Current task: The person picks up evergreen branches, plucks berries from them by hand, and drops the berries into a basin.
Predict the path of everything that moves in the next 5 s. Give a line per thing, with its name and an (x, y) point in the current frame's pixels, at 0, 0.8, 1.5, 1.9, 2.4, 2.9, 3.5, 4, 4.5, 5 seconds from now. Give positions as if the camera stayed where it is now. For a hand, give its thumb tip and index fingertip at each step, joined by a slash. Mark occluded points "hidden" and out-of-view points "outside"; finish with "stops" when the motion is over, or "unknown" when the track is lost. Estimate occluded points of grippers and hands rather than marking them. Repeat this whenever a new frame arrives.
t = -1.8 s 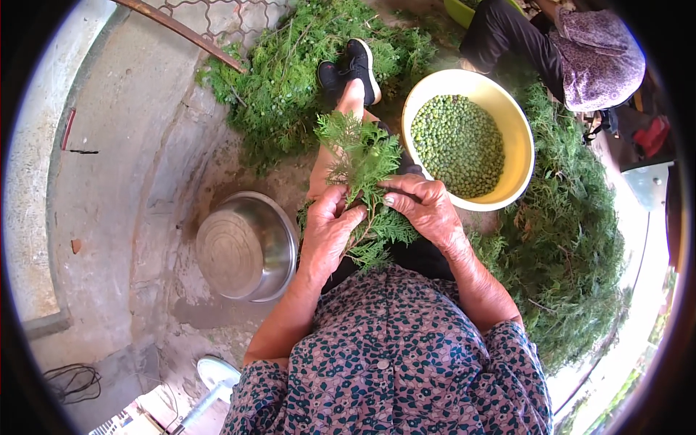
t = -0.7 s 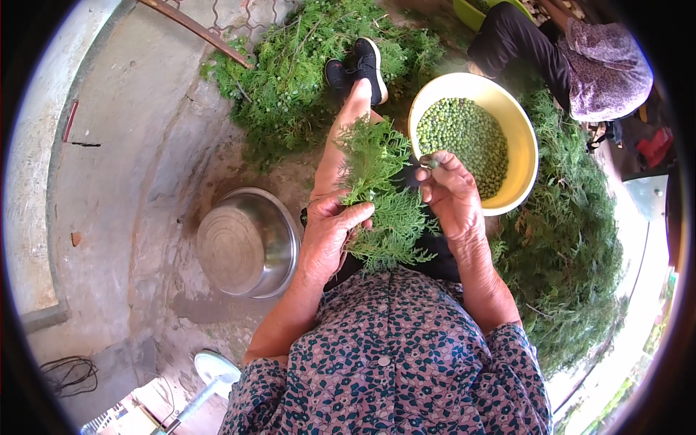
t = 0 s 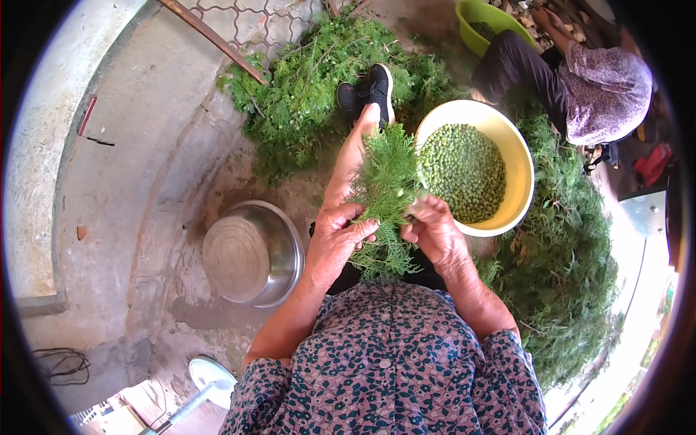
leafy evergreen branch: (384, 201) (372, 200) (344, 192) (365, 190) (374, 190) (379, 209) (375, 212) stops
left hand: (378, 223)/(377, 217) (357, 227)/(358, 215) (318, 185)/(318, 184) (341, 183)/(341, 183) (380, 216)/(374, 200) (366, 206)/(368, 207) (358, 212)/(363, 216) (360, 217)/(364, 213) (357, 219)/(363, 220) (360, 218)/(366, 224)
right hand: (408, 208)/(409, 199) (399, 192)/(402, 187) (526, 170)/(524, 167) (421, 186)/(416, 174) (409, 165)/(405, 163) (411, 184)/(411, 172) (416, 174)/(414, 164) (406, 175)/(408, 169) (397, 180)/(395, 178) (383, 197)/(382, 186)

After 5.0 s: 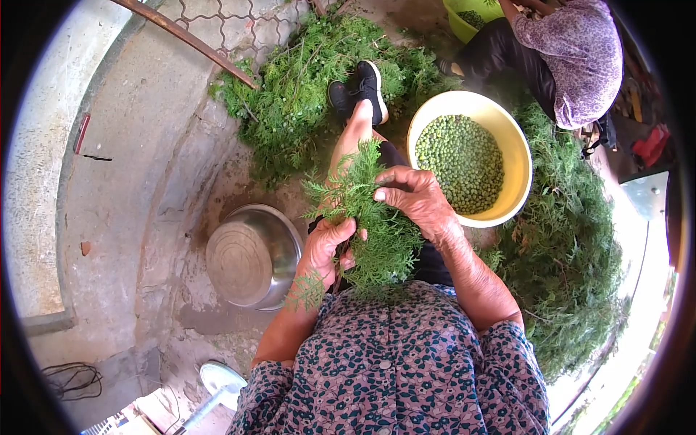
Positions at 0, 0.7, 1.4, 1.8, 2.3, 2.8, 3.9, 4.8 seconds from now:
leafy evergreen branch: (365, 215) (341, 204) (363, 203) (341, 198) (363, 208) (351, 204) (350, 207) (347, 200)
left hand: (352, 219)/(359, 224) (297, 191)/(318, 200) (364, 195)/(368, 203) (329, 185)/(341, 191) (371, 214)/(366, 201) (366, 214)/(359, 205) (361, 220)/(356, 204) (358, 216)/(355, 207)
right hand: (374, 195)/(373, 184) (504, 158)/(505, 153) (369, 173)/(369, 170) (398, 207)/(394, 191) (397, 191)/(391, 175) (386, 206)/(387, 179) (396, 212)/(391, 193) (414, 180)/(406, 183)

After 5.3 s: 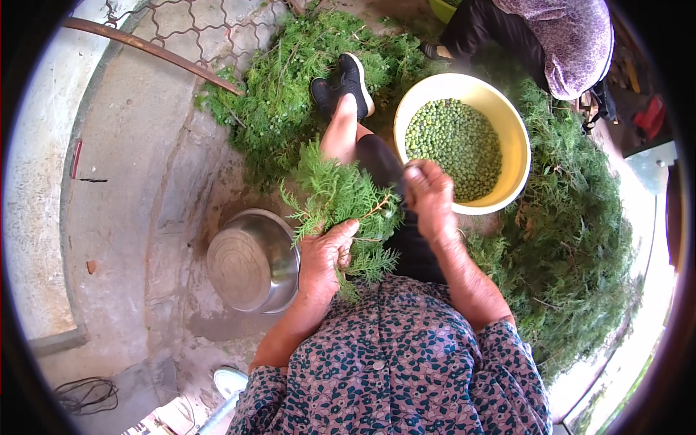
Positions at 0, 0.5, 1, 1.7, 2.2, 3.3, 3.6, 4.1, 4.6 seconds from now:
leafy evergreen branch: (344, 207) (337, 205) (330, 210) (328, 212) (340, 210) (348, 218) (353, 220) (345, 219) (352, 224)
left hand: (350, 223)/(349, 217) (349, 214)/(344, 206) (306, 208)/(311, 231) (315, 203)/(322, 206) (359, 225)/(351, 212) (358, 233)/(355, 226) (361, 238)/(358, 229) (351, 239)/(350, 231) (356, 241)/(361, 236)
right hand: (403, 173)/(402, 175) (388, 192)/(384, 200) (457, 160)/(451, 159) (383, 187)/(383, 183) (379, 168)/(381, 166) (397, 175)/(390, 176) (388, 178)/(382, 180) (396, 196)/(388, 201) (381, 195)/(373, 186)

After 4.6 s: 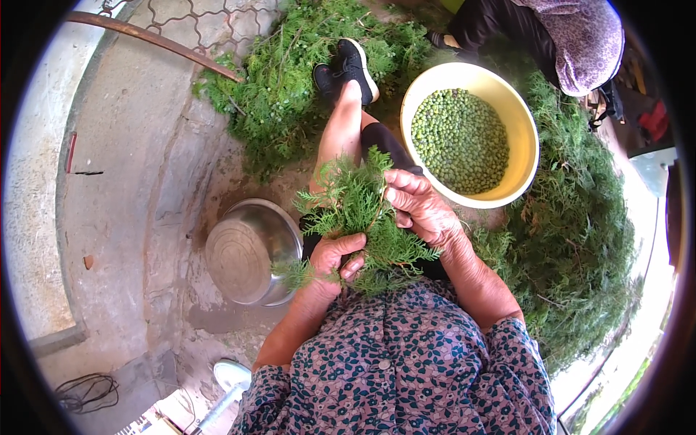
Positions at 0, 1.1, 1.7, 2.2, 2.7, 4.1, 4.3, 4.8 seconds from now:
leafy evergreen branch: (359, 217) (357, 214) (337, 203) (323, 187) (329, 187) (343, 202) stops
left hand: (362, 236)/(367, 230) (357, 223)/(363, 222) (310, 193)/(332, 194) (287, 181)/(298, 214) (324, 188)/(321, 179) (366, 214)/(356, 195) (367, 216)/(357, 200) (352, 213)/(348, 201)
right hand: (390, 187)/(382, 177) (378, 204)/(368, 192) (491, 140)/(493, 129) (384, 235)/(377, 237) (369, 212)/(376, 217) (375, 209)/(377, 187) (376, 206)/(380, 190) (422, 177)/(415, 175)

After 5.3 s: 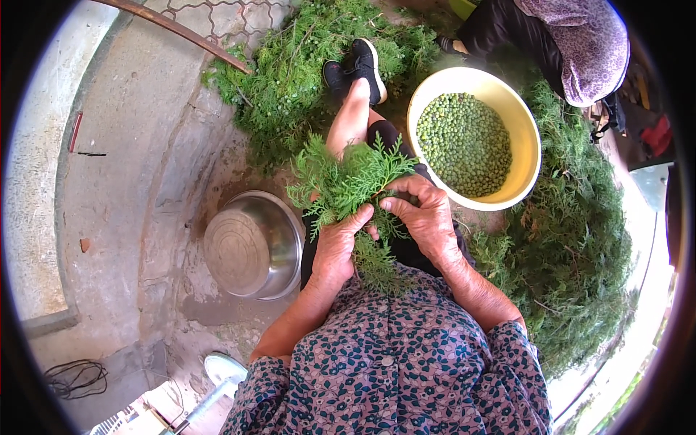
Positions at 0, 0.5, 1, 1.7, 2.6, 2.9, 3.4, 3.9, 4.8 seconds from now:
leafy evergreen branch: (353, 196) (363, 197) (335, 198) (316, 184) (305, 200) (287, 219) (286, 227) (277, 211) (400, 154)
thin evergreen sprig: hidden hidden hidden hidden hidden hidden (388, 201) (378, 183) hidden
left hand: (369, 209)/(361, 196) (365, 206)/(364, 197) (307, 202)/(335, 205) (295, 185)/(317, 193) (329, 219)/(324, 202) (294, 222)/(296, 212) (283, 224)/(283, 218) (288, 207)/(283, 199) (393, 218)/(384, 172)
right hand: (384, 203)/(390, 189) (411, 180)/(407, 187) (510, 154)/(516, 139) (348, 260)/(345, 247) (348, 186)/(343, 181) (382, 171)/(377, 163) (385, 194)/(387, 177) (391, 151)/(389, 149) (397, 167)/(391, 151)

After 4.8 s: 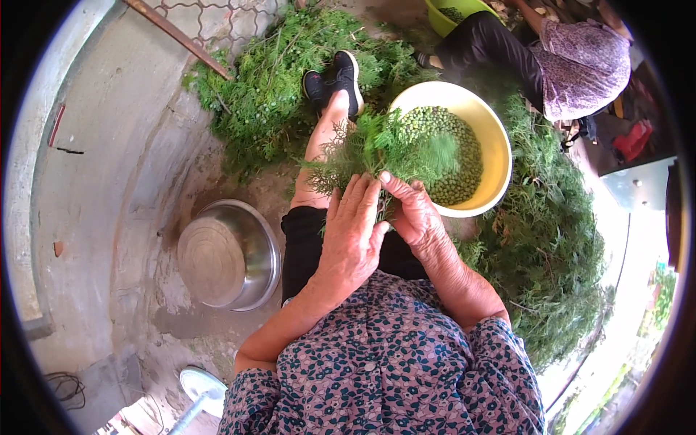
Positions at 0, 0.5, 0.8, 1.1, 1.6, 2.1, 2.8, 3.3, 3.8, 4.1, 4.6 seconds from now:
leafy evergreen branch: (389, 161) (430, 165) (500, 175) (552, 214) hidden hidden hidden hidden hidden hidden hidden
small twig with green berries: hidden hidden hidden hidden hidden hidden hidden hidden hidden (283, 166) (251, 96)
left hand: (381, 222)/(375, 177) (331, 208)/(328, 190) (316, 199)/(317, 186) (291, 192)/(292, 177) (216, 194)/(211, 177) (202, 183)/(200, 171) (333, 207)/(336, 189) (288, 188)/(287, 169) (276, 183)/(274, 167) (285, 180)/(282, 168) (250, 107)/(261, 106)
right hand: (387, 173)/(378, 158) (455, 164)/(444, 153) (511, 181)/(506, 176) (566, 231)/(560, 224) (514, 213)/(511, 213) (444, 125)/(440, 113) (329, 187)/(329, 186) (325, 188)/(325, 182) (295, 183)/(296, 177) (282, 166)/(284, 166) (254, 85)/(254, 90)

